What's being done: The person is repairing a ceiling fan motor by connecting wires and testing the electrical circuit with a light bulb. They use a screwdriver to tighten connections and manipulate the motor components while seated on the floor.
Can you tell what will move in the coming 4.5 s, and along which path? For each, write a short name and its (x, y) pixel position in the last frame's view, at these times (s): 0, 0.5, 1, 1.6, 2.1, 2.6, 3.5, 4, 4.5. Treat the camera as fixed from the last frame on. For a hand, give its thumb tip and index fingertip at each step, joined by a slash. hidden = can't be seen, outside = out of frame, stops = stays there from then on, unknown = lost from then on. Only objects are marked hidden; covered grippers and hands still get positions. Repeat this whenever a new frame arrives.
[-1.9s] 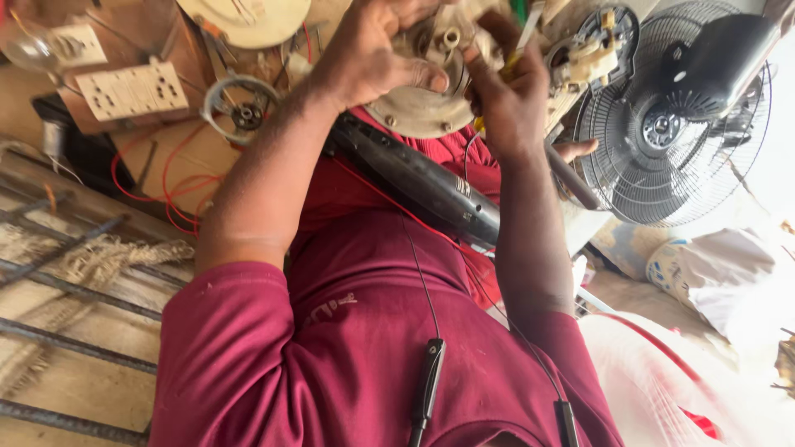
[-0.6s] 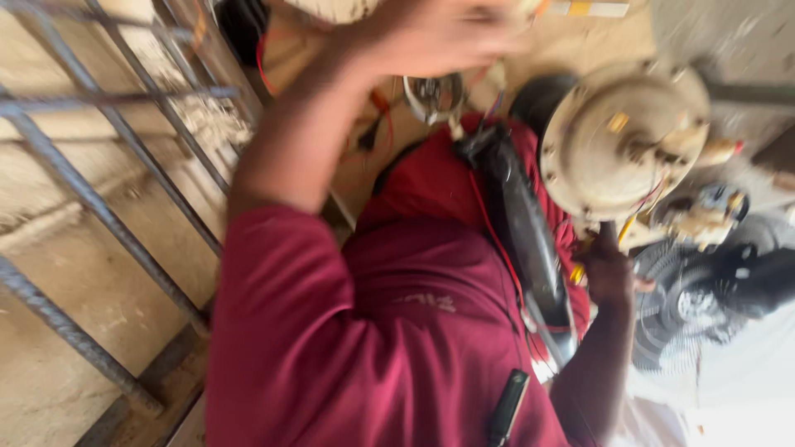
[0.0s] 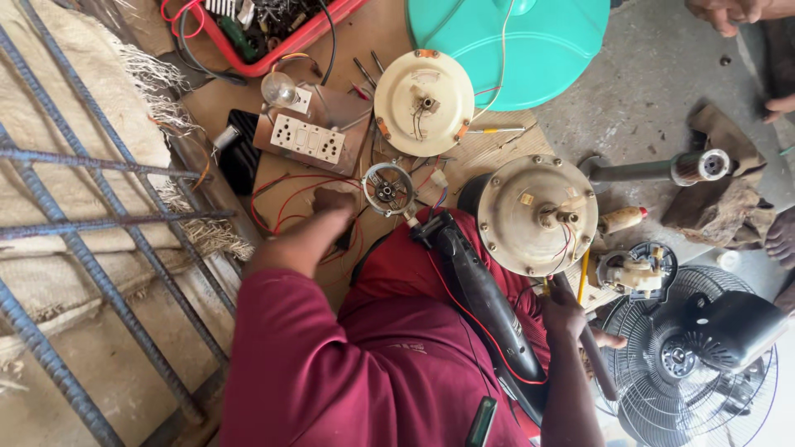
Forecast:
red test wire with orange plug: (292, 199) (353, 240) (572, 269) (775, 381) (732, 295) (460, 296) (343, 362) (415, 415) (630, 401)
left hand: (359, 206)/(352, 199) (400, 127)/(407, 126) outside (765, 391)/(722, 339) outside outside (423, 93)/(421, 92) (653, 342)/(596, 324) (513, 338)/(457, 327)
right hand: (537, 291)/(549, 282) (634, 286)/(641, 267) (596, 310)/(574, 318) (749, 302)/(751, 285) (734, 329)/(716, 312) (731, 365)/(719, 347) (737, 385)/(732, 367) (736, 355)/(740, 329) (762, 322)/(766, 308)

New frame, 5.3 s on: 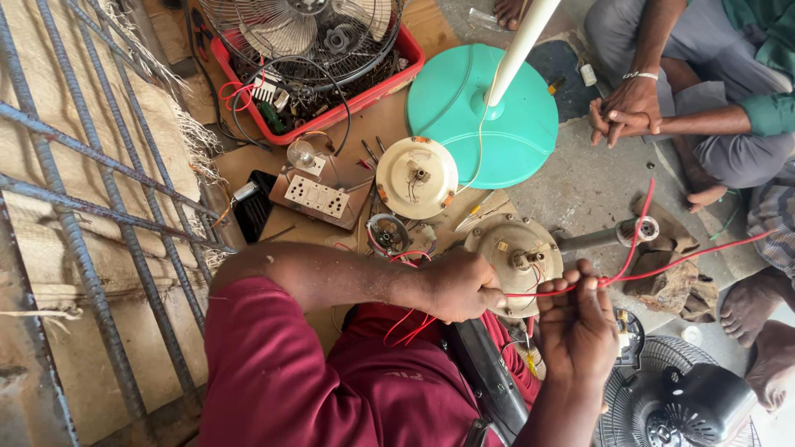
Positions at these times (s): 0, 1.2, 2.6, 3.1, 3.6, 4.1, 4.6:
red test wire with orange plug: (522, 296) (428, 331) (399, 296) (397, 298) (395, 299) (388, 294) (401, 285)
left hand: (503, 300)/(479, 307) (477, 277)/(481, 275) (342, 194)/(331, 183) (345, 196)/(336, 188) (345, 198)/(337, 191) (408, 181)/(410, 172) (533, 329)/(539, 330)
right hand: (591, 284)/(584, 268) (505, 309)/(501, 304) (582, 350)/(579, 347) (590, 350)/(584, 348) (589, 356)/(584, 351) (560, 361)/(563, 350) (534, 345)/(547, 350)

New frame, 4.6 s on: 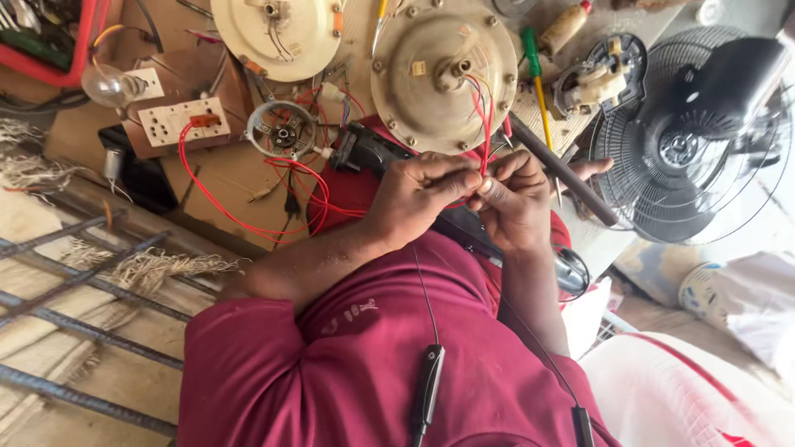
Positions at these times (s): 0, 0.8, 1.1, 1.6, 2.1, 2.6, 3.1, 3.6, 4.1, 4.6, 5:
red test wire with orange plug: (304, 217) (319, 211) stops
left hand: (474, 177)/(483, 169) (415, 172)/(419, 171) (430, 172)/(433, 173) stops
right hand: (488, 178)/(505, 174) (535, 185)/(537, 188) (532, 182)/(536, 186) (532, 179)/(537, 183) (529, 181)/(536, 186) (526, 183)/(533, 187) (530, 188)/(537, 191) (522, 194)/(526, 196) (523, 197)/(528, 198) (531, 183)/(537, 188) (527, 181)/(533, 186)

